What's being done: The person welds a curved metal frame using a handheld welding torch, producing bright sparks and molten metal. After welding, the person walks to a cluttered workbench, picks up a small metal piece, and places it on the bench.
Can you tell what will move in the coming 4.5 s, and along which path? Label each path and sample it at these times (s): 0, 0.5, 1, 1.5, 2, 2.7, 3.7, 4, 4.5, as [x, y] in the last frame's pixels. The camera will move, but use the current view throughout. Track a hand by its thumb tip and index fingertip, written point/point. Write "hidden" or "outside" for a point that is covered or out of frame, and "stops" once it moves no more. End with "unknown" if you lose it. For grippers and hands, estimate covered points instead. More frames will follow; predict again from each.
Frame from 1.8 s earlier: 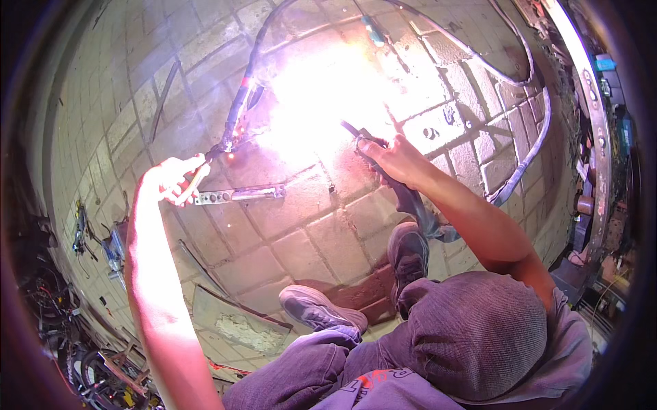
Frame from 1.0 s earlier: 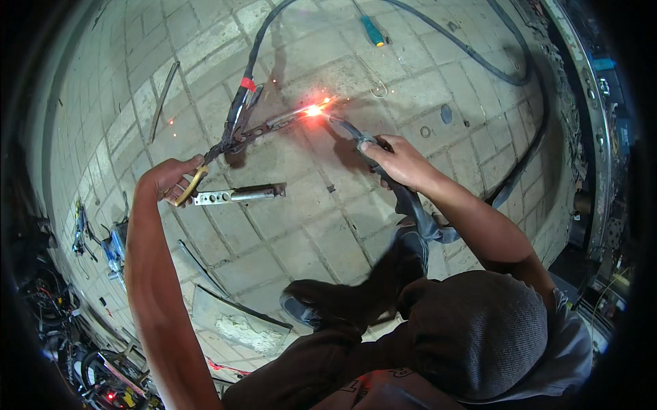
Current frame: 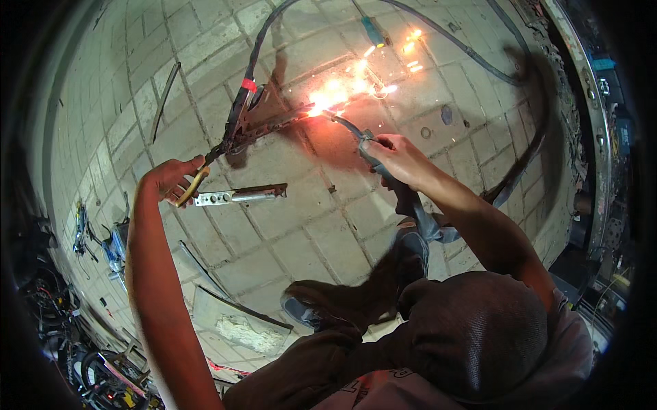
yellow-handled pliers: [199, 174] [200, 174] [202, 174] [200, 175] [200, 175] [200, 177] [200, 166] [211, 186] [211, 182]
metal tube with perforated bracket: [275, 124] [276, 123] [271, 130] [276, 125] [276, 124] [277, 125] [277, 123] [288, 138] [291, 135]
ground clamp with red tape and cable: [238, 112] [238, 112] [238, 112] [238, 112] [238, 112] [238, 112] [243, 108] [256, 144] [256, 143]
left hand: [203, 155]/[203, 179] [204, 156]/[203, 177] [206, 156]/[208, 177] [203, 156]/[204, 178] [204, 157]/[203, 179] [204, 157]/[205, 179] [206, 175]/[195, 161] [209, 202]/[201, 174] [214, 195]/[203, 170]
right hand: [366, 142]/[372, 156] [364, 146]/[372, 153] [366, 144]/[375, 162] [369, 142]/[375, 159] [365, 146]/[371, 157] [367, 141]/[371, 151] [376, 160]/[375, 149] [381, 166]/[380, 160] [372, 177]/[375, 170]

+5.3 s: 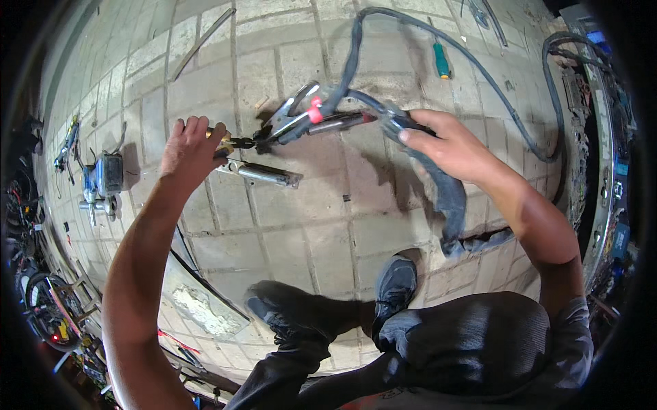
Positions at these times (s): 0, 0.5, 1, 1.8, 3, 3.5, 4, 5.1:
welding torch: [414, 137] [383, 137] [325, 143] [333, 134] [445, 192] [395, 196] [401, 199] [390, 178]
yellow-handled pliers: [224, 142] [225, 144] [226, 137] [173, 210] [181, 229] stops
metal tube with perforated bracket: [326, 125] [313, 124] hidden hidden [315, 129] stops
ground clamp with red tape and cable: [292, 120] [273, 122] [269, 131] [264, 127] [242, 133] [242, 135] [241, 152] [251, 138]
left hand: [220, 160]/[220, 130] [220, 165]/[219, 133] [223, 145]/[221, 124] [176, 225]/[162, 213] [225, 119]/[214, 109] [225, 139]/[214, 130] [218, 135]/[218, 139] [236, 149]/[225, 139]
right hand: [402, 135]/[403, 138] [376, 144]/[378, 149] [317, 153]/[323, 144] [324, 147]/[331, 138] [441, 192]/[438, 187] [388, 193]/[385, 190] [393, 184]/[388, 180] [378, 176]/[382, 178]

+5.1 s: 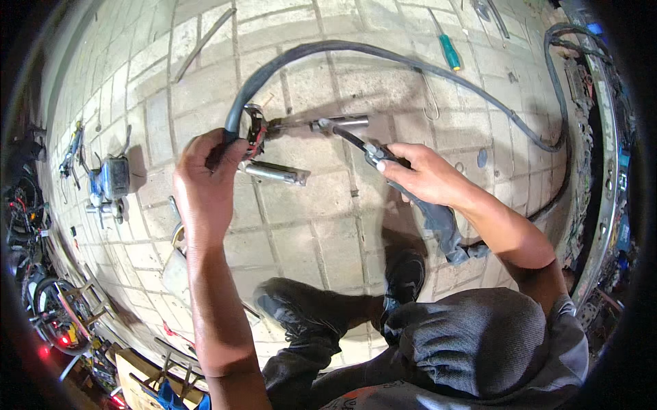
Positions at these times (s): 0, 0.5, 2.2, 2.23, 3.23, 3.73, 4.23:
right hand: [383, 169]/[387, 170] [380, 159]/[392, 167] [378, 160]/[369, 150] [378, 160]/[371, 154] [383, 163]/[391, 170] [379, 170]/[375, 163] [378, 167]/[377, 169]

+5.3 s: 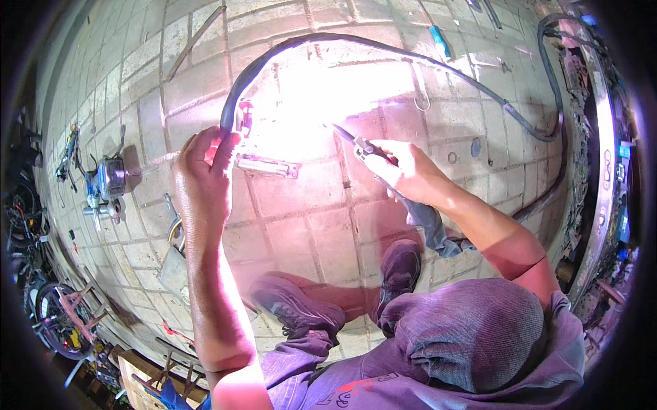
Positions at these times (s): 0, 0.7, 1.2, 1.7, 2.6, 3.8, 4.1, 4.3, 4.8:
welding torch: [382, 162] [383, 164] [383, 166] [383, 164] [393, 173] [406, 200] [409, 183] [404, 185] [397, 172]
left hand: [234, 137]/[228, 133] [233, 134]/[228, 131] [236, 139]/[228, 136] [230, 136]/[226, 134] [235, 135]/[230, 132] [223, 129]/[210, 119] [225, 133]/[211, 127] [226, 133]/[212, 126] [228, 132]/[218, 126]
right hand: [372, 162]/[369, 159] [372, 160]/[367, 161] [374, 164]/[379, 171] [372, 163]/[367, 162] [382, 170]/[380, 168] [399, 177]/[391, 180] [399, 165]/[395, 169] [391, 167]/[391, 172] [380, 156]/[379, 158]

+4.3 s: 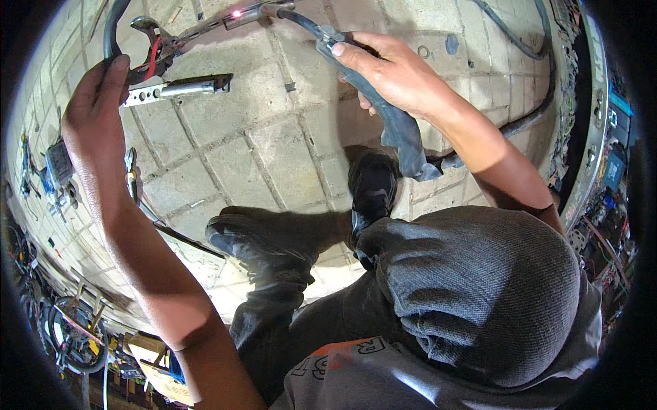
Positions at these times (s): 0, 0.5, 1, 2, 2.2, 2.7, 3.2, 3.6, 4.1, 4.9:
welding torch: [359, 76] [348, 61] [345, 44] [357, 62] [352, 56] [343, 56] [342, 51] [342, 53] [355, 60] [347, 54]
left hand: [121, 61]/[116, 62] [124, 59]/[120, 59] [129, 66]/[131, 68] [133, 67]/[134, 65] [133, 67]/[134, 66] [135, 66]/[133, 66] [131, 64]/[135, 63] [128, 67]/[131, 65] [136, 62]/[134, 63] [134, 64]/[135, 63]
right hand: [337, 52]/[340, 63] [320, 40]/[324, 49] [325, 37]/[329, 47] [342, 47]/[344, 61] [332, 46]/[339, 60] [325, 49]/[339, 64] [321, 41]/[318, 51] [324, 44]/[318, 51] [337, 52]/[343, 66] [326, 49]/[323, 51]

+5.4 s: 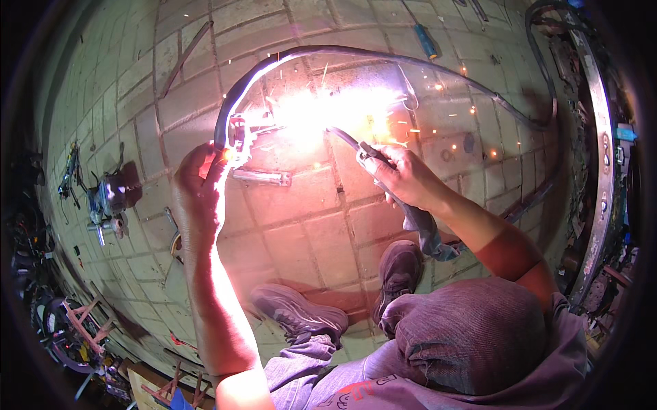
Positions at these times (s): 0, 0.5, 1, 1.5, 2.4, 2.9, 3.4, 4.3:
welding torch: [383, 167] [388, 173] [382, 171] [384, 169] [393, 178] [385, 170] [384, 168] [388, 173]
right hand: [368, 161]/[367, 165] [375, 169]/[382, 179] [370, 165]/[377, 175] [372, 164]/[370, 166] [379, 169]/[384, 180] [372, 166]/[373, 170] [372, 165]/[369, 164] [374, 169]/[376, 175]

